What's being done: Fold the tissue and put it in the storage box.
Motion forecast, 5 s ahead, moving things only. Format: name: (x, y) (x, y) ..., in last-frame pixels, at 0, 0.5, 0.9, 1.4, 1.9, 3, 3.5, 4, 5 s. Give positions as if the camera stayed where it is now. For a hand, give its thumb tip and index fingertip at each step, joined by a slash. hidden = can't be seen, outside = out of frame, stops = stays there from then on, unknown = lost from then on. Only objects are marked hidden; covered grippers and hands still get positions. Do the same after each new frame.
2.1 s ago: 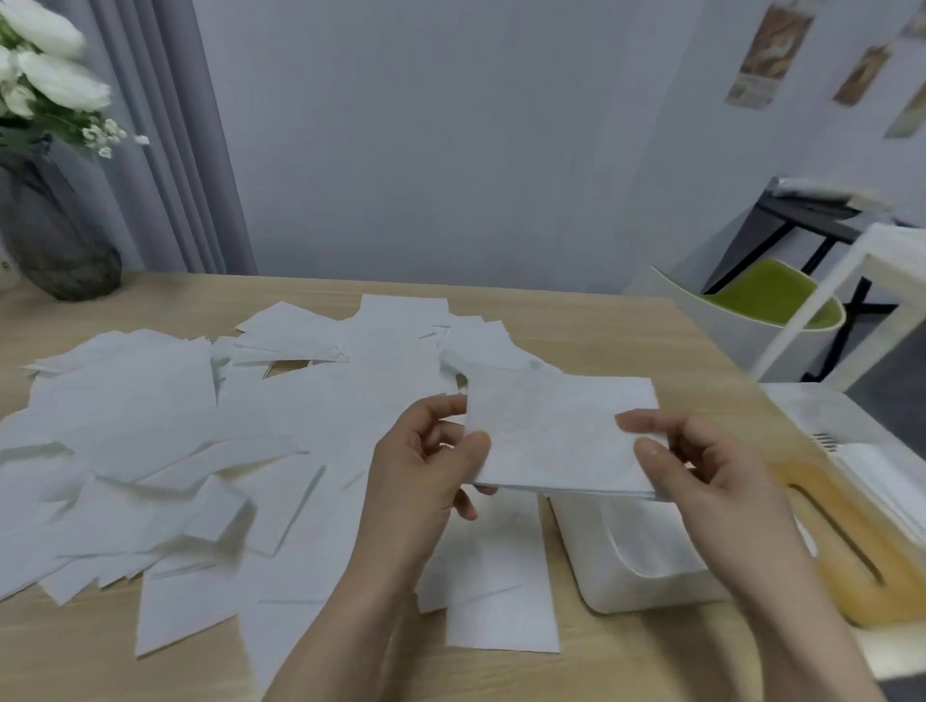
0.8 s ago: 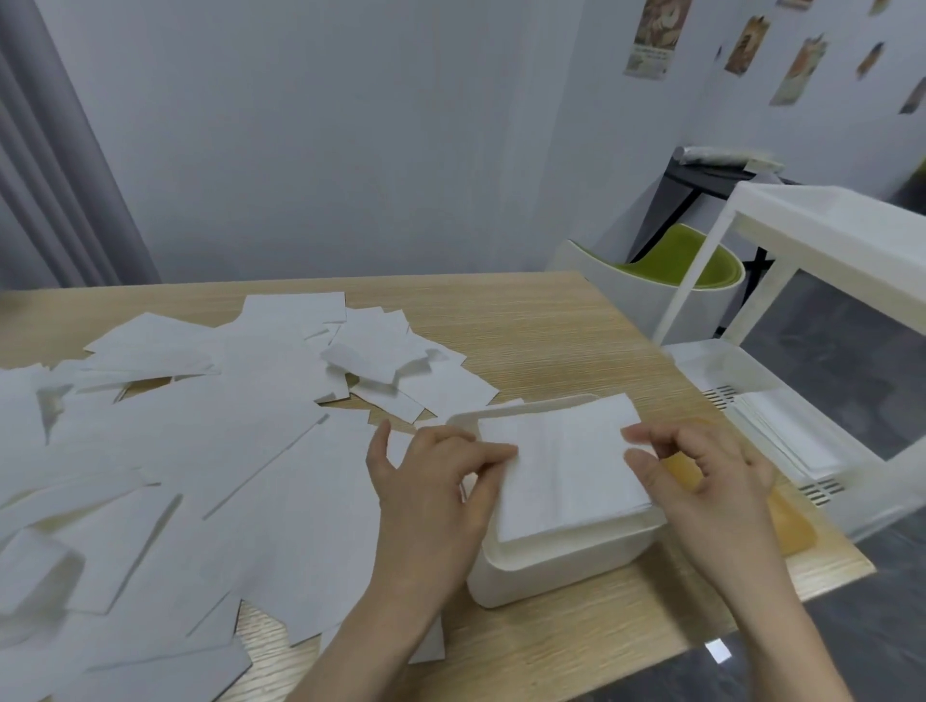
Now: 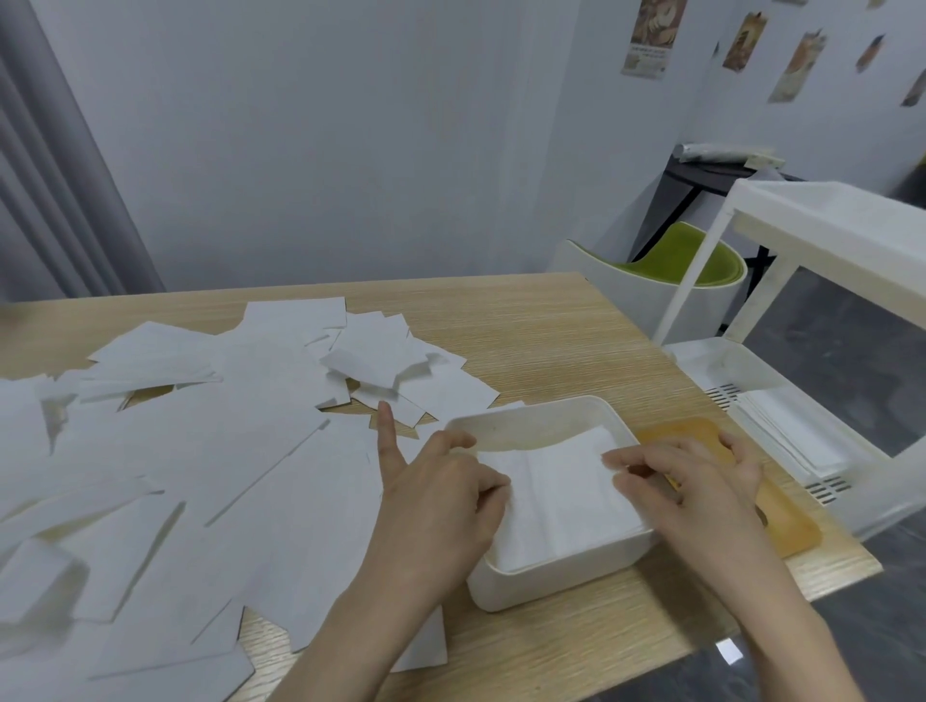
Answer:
stack of white tissues: (561, 499) (557, 502) (559, 505) (543, 507) stops
white tissue: hidden hidden hidden hidden (296, 538) (320, 523) (242, 541) (239, 532) (217, 529)
white tissue: hidden hidden hidden hidden hidden hidden hidden (347, 488) (348, 511)
left hand: (500, 470)/(502, 488) (509, 471)/(487, 514) (504, 467)/(494, 511) (433, 488)/(452, 456) (266, 542)/(285, 508) (269, 529)/(260, 487) (216, 518)/(235, 514) (188, 530)/(215, 496) (174, 525)/(195, 495)
right hand: (622, 473)/(605, 464) (616, 474)/(602, 472) (618, 475)/(606, 470) (557, 477)/(552, 456) (300, 562)/(293, 514) (363, 514)/(348, 516) (280, 537)/(270, 533) (365, 511)/(391, 455) (372, 482)/(359, 507)

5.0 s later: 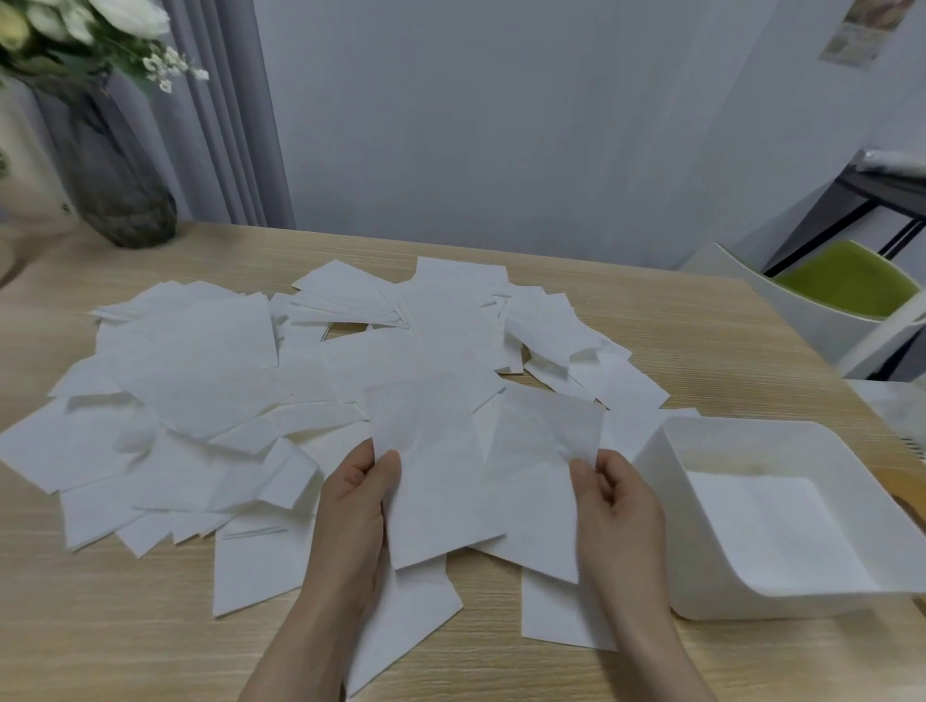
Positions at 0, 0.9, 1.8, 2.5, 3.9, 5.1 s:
white tissue: (434, 469) (445, 479) (446, 486) (414, 473) (421, 478) (422, 479)
white tissue: (541, 481) (486, 485) (450, 488) hidden hidden hidden
white tissue: hidden hidden hidden (516, 445) (502, 444) (510, 466)
left hand: (398, 455)/(420, 433) (407, 451)/(439, 447) (405, 438)/(428, 439) (380, 451)/(406, 444) (385, 452)/(410, 441) (388, 457)/(413, 447)
right hand: (577, 460)/(564, 481) (513, 445)/(498, 458) (478, 448)/(467, 464) (553, 465)/(548, 454) (476, 433)/(467, 467) (532, 461)/(513, 459)

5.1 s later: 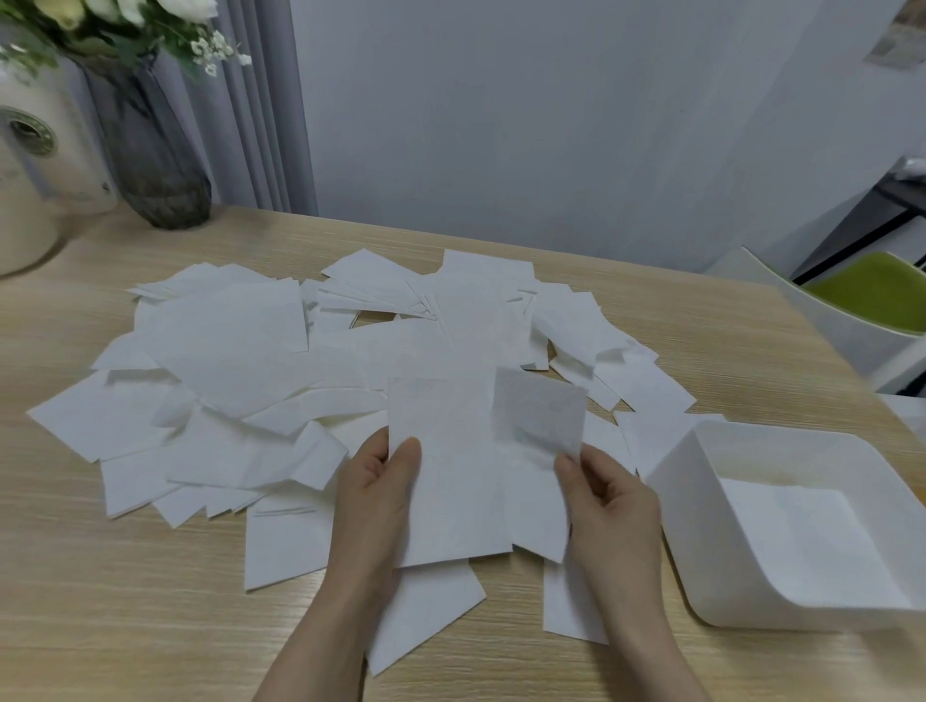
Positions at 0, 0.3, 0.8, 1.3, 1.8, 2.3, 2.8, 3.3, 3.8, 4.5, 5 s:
white tissue: (449, 469) (448, 470) (456, 470) (452, 468) (450, 469) (460, 449) (530, 446) (697, 440) (850, 501) (847, 538) (834, 545)
white tissue: (538, 460) (563, 434) (457, 465) (454, 465) (452, 469) hidden hidden hidden hidden hidden hidden
left hand: (416, 445)/(441, 437) (413, 444)/(434, 427) (401, 428)/(429, 423) (390, 421)/(418, 427) (411, 434)/(435, 423) (424, 421)/(428, 398) (474, 417)/(455, 371) (632, 441)/(630, 402) (792, 483)/(797, 466) (790, 519)/(741, 541) (778, 523)/(722, 552)
right hand: (560, 457)/(542, 454) (595, 418)/(592, 396) (497, 442)/(473, 428) (491, 439)/(468, 427) (489, 447)/(473, 429) (499, 497)/(521, 438) (591, 475)/(577, 448) (759, 441)/(763, 413) (905, 493)/(898, 483) (890, 518)/(883, 514) (878, 521)/(859, 524)

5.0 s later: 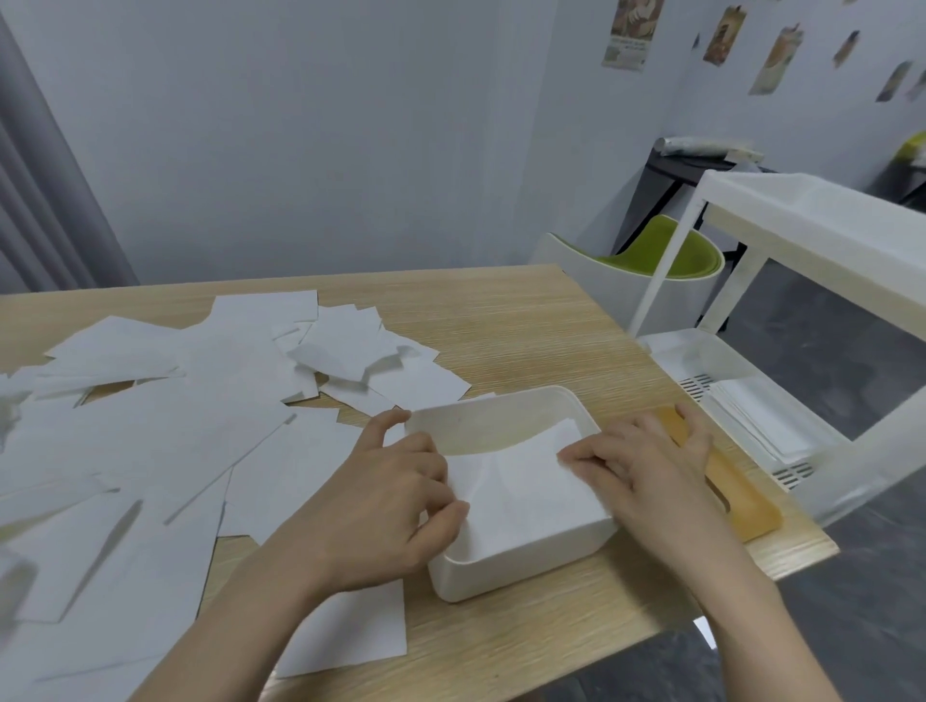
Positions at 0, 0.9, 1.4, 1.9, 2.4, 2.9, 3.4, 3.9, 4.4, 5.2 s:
white tissue: (521, 492) (502, 496) stops
white tissue: hidden hidden (350, 468) (350, 468) (350, 468) (343, 470) (361, 485) (366, 494) (345, 481) (260, 498)
white tissue: hidden hidden hidden hidden hidden (289, 551) (254, 587) (220, 593) stops
left hand: (463, 490)/(426, 533) (363, 542)/(376, 494) (301, 585)/(306, 523) (265, 554)/(277, 506) (242, 534)/(258, 509) (235, 527)/(256, 508) (212, 520)/(240, 493) (223, 526)/(241, 488) (210, 486)/(231, 479) (141, 509)/(155, 485)
right hand: (568, 456)/(556, 463) (523, 463)/(510, 459) (322, 545)/(303, 513) (291, 486)/(302, 424) (292, 482)/(324, 415) (294, 460)/(312, 451) (329, 480)/(332, 480) (344, 486)/(333, 507) (316, 507)/(303, 520) (292, 531)/(337, 472)

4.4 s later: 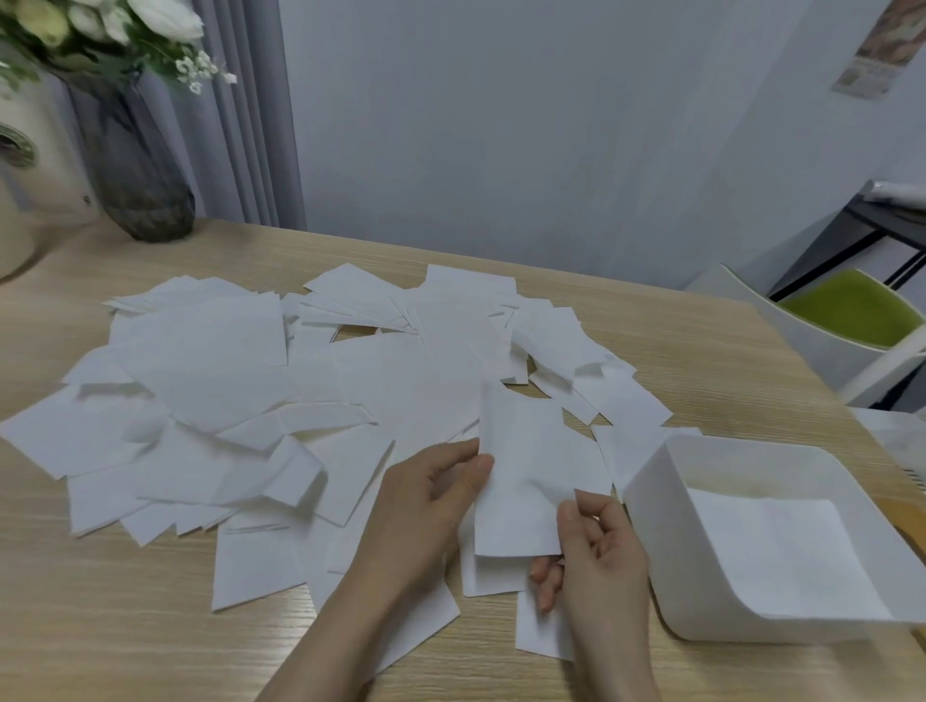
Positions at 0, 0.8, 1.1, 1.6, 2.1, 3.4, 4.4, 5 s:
white tissue: (524, 470) (441, 461) (443, 463) (444, 461) (448, 458) (461, 458) (463, 468) (463, 467)
white tissue: (503, 564) (503, 564) (523, 497) (545, 480) (568, 458) (465, 452) (454, 465) (456, 467)
left hand: (489, 452)/(508, 451) (408, 450)/(430, 434) (412, 453)/(434, 437) (407, 448)/(430, 431) (407, 447)/(428, 429) (415, 439)/(437, 433) (406, 427)/(436, 423) (420, 442)/(438, 427)
right hand: (568, 500)/(557, 508) (528, 512)/(565, 468) (524, 509)/(543, 493) (586, 483)/(586, 503) (610, 467)/(608, 478) (515, 454)/(504, 461) (502, 460)/(497, 462) (501, 465)/(495, 468)

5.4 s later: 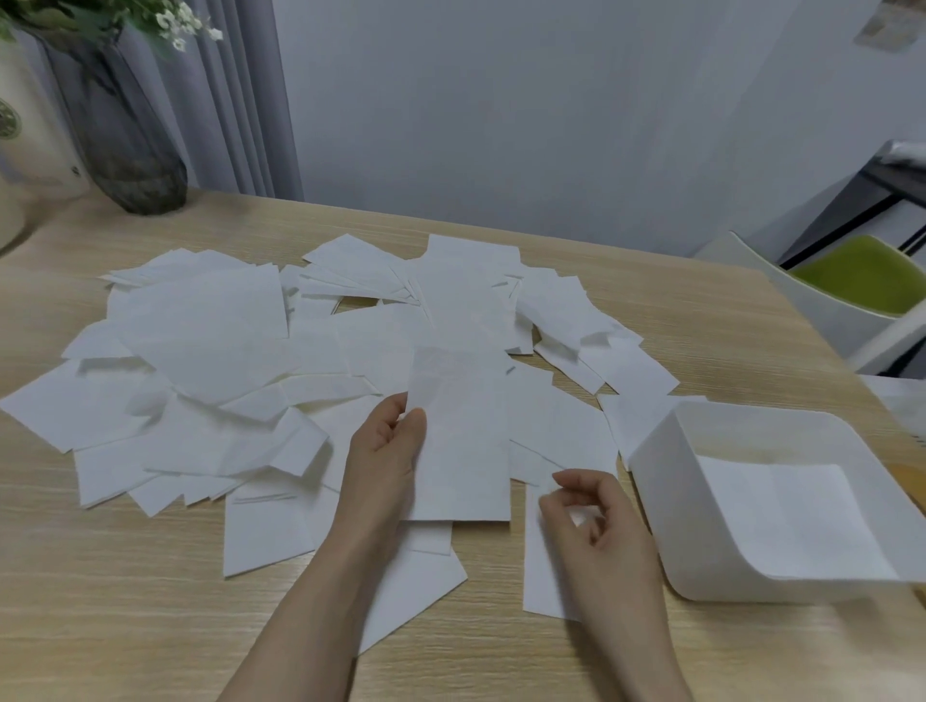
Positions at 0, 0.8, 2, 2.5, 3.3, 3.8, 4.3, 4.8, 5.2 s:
white tissue: (459, 434) (461, 441) (438, 445) (432, 445) (462, 456) stops
white tissue: (557, 543) (525, 567) (574, 502) (513, 487) (462, 459) stops
left hand: (419, 414)/(441, 397) (423, 419)/(443, 405) (401, 424)/(430, 414) (412, 427)/(432, 414) (417, 420)/(446, 415) (414, 418)/(440, 411) (409, 415)/(435, 408) (409, 414)/(434, 405) (419, 418)/(437, 406)
right hand: (545, 497)/(552, 481) (560, 535)/(571, 490) (582, 441)/(606, 389) (533, 444)/(573, 378) (496, 407)/(514, 349) (496, 419)/(528, 362) (497, 434)/(496, 446) stops

